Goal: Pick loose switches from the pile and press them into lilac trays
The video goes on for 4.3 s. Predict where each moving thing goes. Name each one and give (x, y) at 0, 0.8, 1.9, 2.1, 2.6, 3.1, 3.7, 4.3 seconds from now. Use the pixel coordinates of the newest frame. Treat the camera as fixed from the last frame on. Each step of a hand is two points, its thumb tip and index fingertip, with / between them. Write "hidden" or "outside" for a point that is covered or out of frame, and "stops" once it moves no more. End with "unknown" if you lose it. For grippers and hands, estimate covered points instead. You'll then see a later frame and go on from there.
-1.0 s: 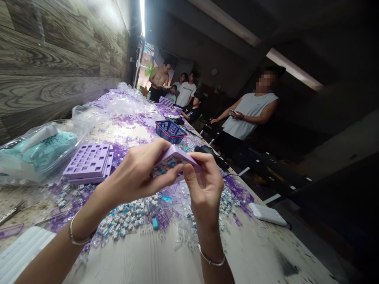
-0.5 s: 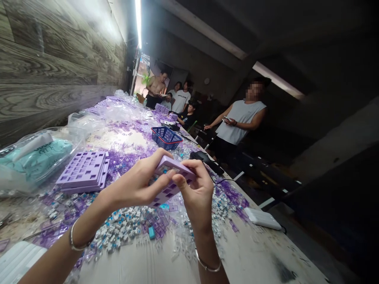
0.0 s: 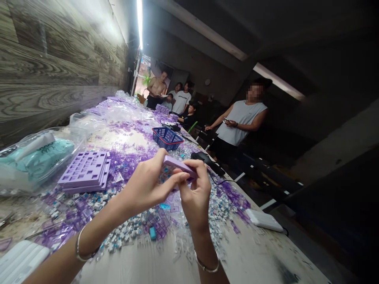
lilac tray with blue switches: (175, 172) (169, 170) (177, 162) (170, 157) (115, 128) (145, 141) (150, 148) (159, 149)
left hand: (185, 174)/(169, 172) (185, 185)/(172, 169) (171, 174)/(172, 164) (168, 160)/(166, 153) (113, 127)/(110, 131) (140, 139)/(136, 138) (150, 145)/(145, 143) (156, 142)/(152, 146)
right hand: (175, 170)/(178, 166) (178, 172)/(176, 165) (201, 154)/(193, 148) (193, 151)/(178, 148) (130, 204)/(127, 203) (128, 198)/(129, 197) (174, 162)/(166, 161) (183, 158)/(179, 153)

